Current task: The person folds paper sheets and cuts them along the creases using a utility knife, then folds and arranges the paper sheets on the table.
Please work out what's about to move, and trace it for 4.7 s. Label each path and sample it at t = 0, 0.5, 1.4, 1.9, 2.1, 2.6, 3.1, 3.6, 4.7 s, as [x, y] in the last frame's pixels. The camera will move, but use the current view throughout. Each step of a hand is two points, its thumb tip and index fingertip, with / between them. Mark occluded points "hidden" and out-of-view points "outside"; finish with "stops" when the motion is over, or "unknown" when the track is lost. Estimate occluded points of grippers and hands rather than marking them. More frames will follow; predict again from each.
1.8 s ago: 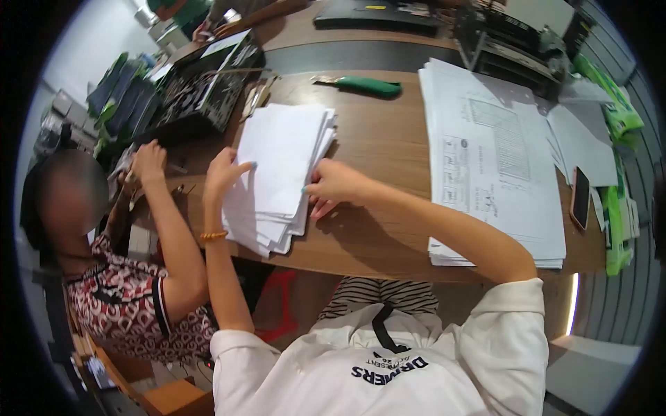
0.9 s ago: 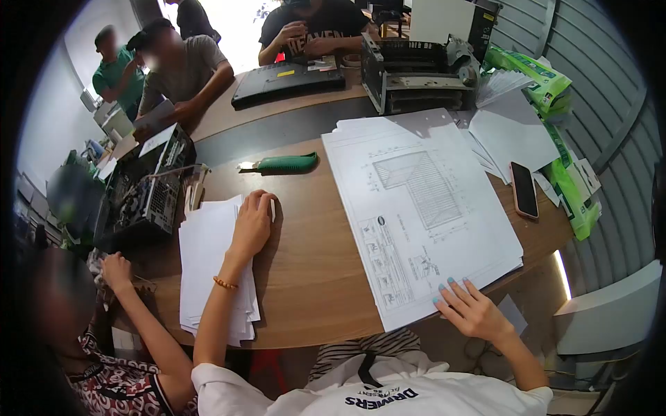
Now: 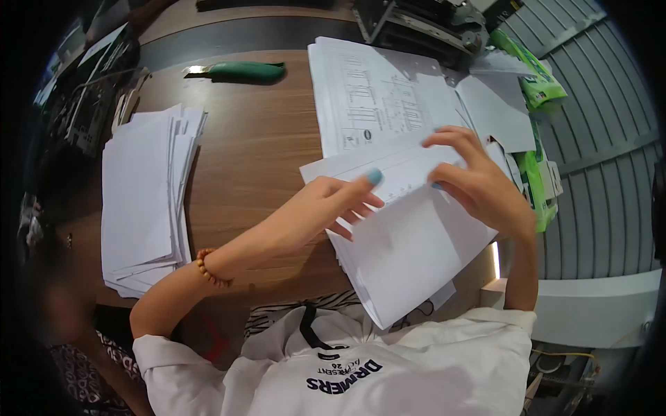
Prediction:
large white drawing sheet: [406, 229] [397, 217] [388, 216] [388, 207] [384, 206] [388, 202] [389, 198] [386, 194] [369, 154]
left hand: [376, 198]/[369, 208] [334, 185]/[323, 186] [319, 178]/[321, 163] [367, 250]/[377, 204] [367, 250]/[378, 204] unknown
right hand: [444, 188]/[440, 181] [405, 224]/[400, 191] unknown

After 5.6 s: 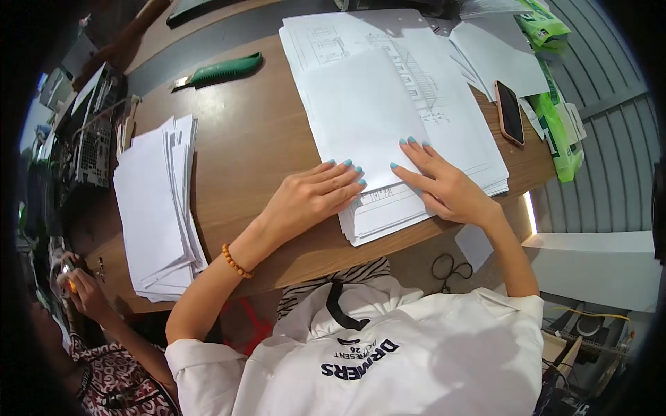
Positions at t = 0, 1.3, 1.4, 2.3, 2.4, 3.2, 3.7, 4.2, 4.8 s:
green utility knife: [221, 72] [221, 72] [221, 72] [221, 72] [230, 65] [352, 167] [350, 158] [339, 162] [313, 124]
large white drawing sheet: [359, 125] [380, 120] [379, 121] [163, 96] [146, 125] [220, 131] [223, 133] [215, 121] [205, 114]
left hand: [354, 203]/[358, 185] [396, 166]/[399, 126] [396, 166]/[399, 126] [158, 121]/[169, 114] [140, 146]/[148, 138] [206, 144]/[210, 145] [209, 147]/[210, 149] [267, 130]/[240, 99] [251, 119]/[228, 94]
right hand: [420, 186]/[397, 164] [457, 105]/[457, 75] [449, 103]/[455, 80] [248, 41]/[253, 40] [220, 72]/[230, 52] [376, 185]/[374, 160] [368, 177]/[366, 151] [360, 184]/[353, 153] [335, 142]/[323, 115]

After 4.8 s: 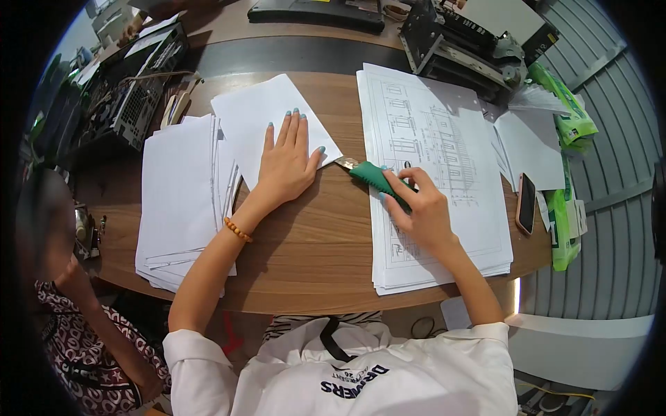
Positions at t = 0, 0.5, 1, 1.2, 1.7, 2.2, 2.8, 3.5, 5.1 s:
green utility knife: [370, 176] [361, 151] [320, 90] [321, 60] [312, 83] [345, 105] [342, 114] [343, 110] [371, 56]
large white drawing sheet: [273, 127] [272, 126] [272, 126] [272, 126] [271, 124] [297, 133] [298, 127] [302, 124] [320, 121]
right hand: [389, 200]/[387, 174] [386, 171]/[381, 147] [338, 104]/[334, 85] [334, 76]/[338, 59] [313, 121]/[328, 116] [339, 133]/[345, 123] [335, 132]/[341, 128] [340, 130]/[343, 120] [387, 112]/[380, 88]

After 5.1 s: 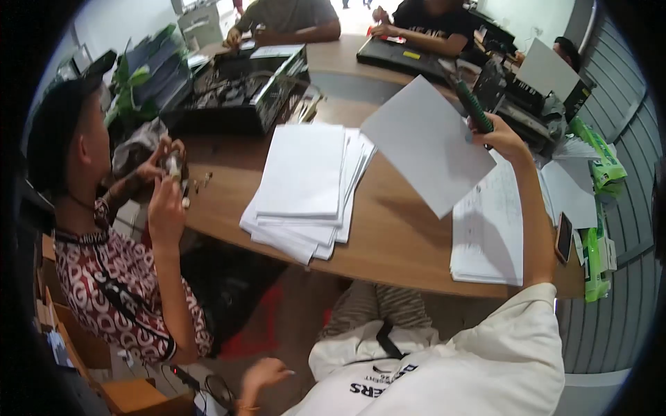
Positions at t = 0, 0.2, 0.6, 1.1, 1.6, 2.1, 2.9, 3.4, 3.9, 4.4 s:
green utility knife: [469, 104] [442, 116] [460, 135] [442, 147] [455, 144] [466, 141] [476, 150] [475, 133] [470, 139] [457, 160]
large white drawing sheet: [427, 144] [418, 168] [430, 174] [414, 189] [423, 190] [446, 209] [469, 209] [465, 185] [463, 199] [453, 224]
left hand: [297, 372]/[287, 371] [303, 240]/[303, 217] [294, 346]/[296, 344] [300, 352]/[300, 347] [304, 367]/[303, 362] [296, 384]/[299, 378] [300, 401]/[299, 405] [340, 408]/outside [356, 397]/[355, 400] [322, 341]/[320, 338]
right hand: [470, 143]/[466, 127] [460, 157]/[451, 139] [466, 169]/[463, 156] [453, 179]/[447, 166] [465, 178]/[461, 165] [470, 174]/[465, 160] [492, 182]/[487, 170] [483, 154]/[475, 140] [481, 168]/[471, 153] [474, 189]/[467, 176]

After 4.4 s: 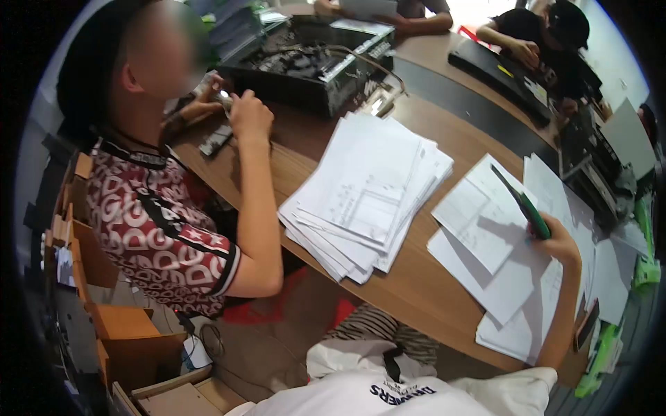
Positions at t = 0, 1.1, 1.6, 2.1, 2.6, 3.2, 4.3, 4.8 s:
green utility knife: [528, 209] [514, 217] [527, 210] [539, 205] [540, 203] [540, 201] [565, 195] [594, 171]
large white drawing sheet: [499, 276] [498, 286] [502, 274] [505, 254] [488, 227] [485, 236] [512, 226] [534, 196]
small white sheet with a drawing on one side: [482, 213] [482, 213] [474, 219] [474, 220] [463, 299] [358, 183] [370, 168] [370, 168]
left hand: [326, 349]/[325, 344] [377, 275]/[386, 267] [471, 261]/[483, 233] [471, 307]/[469, 267] [422, 328]/[450, 317] [324, 220]/[306, 198] [483, 136]/[476, 127] [495, 151]/[496, 165]
right hand: [533, 247]/[531, 230] [527, 250]/[522, 237] [526, 249]/[524, 233] [527, 240]/[530, 225] [527, 241]/[530, 225] [527, 238]/[529, 222] [550, 232]/[552, 213] [575, 207]/[579, 184]

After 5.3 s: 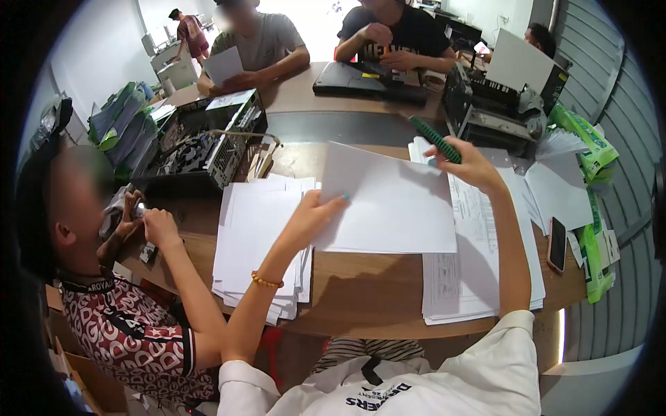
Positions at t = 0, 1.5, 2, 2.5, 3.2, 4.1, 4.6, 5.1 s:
green utility knife: [432, 136] [442, 262] [438, 261] [435, 259] [441, 258] [431, 251] [420, 247] [414, 232]
large white drawing sheet: [387, 203] [335, 223] [338, 226] [342, 230] [338, 232] [344, 238] [336, 228] [335, 228]
left hand: [347, 197]/[347, 208] [301, 223]/[297, 226] unknown
right hand: [436, 172]/[433, 160] [454, 277]/[459, 261] unknown

